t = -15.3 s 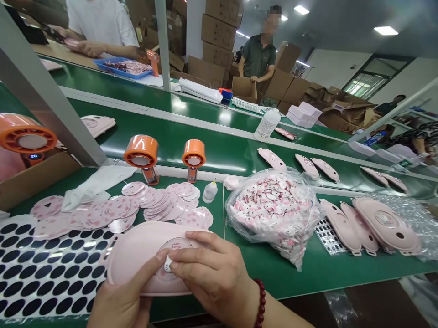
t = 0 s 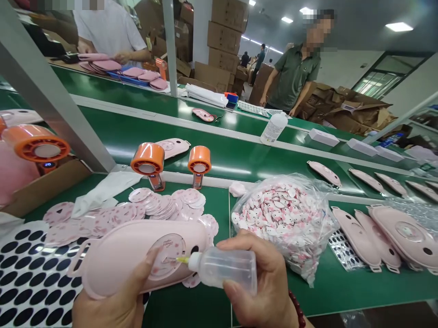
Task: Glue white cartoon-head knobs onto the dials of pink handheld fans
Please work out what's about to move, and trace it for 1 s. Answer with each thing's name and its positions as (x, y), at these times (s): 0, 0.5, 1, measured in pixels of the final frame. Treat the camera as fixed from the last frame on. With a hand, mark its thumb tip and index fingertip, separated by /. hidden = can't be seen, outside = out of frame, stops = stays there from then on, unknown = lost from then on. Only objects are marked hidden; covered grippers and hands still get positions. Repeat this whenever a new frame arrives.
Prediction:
right hand: (225, 281)/(219, 260) (219, 271)/(210, 257) (218, 269)/(210, 254)

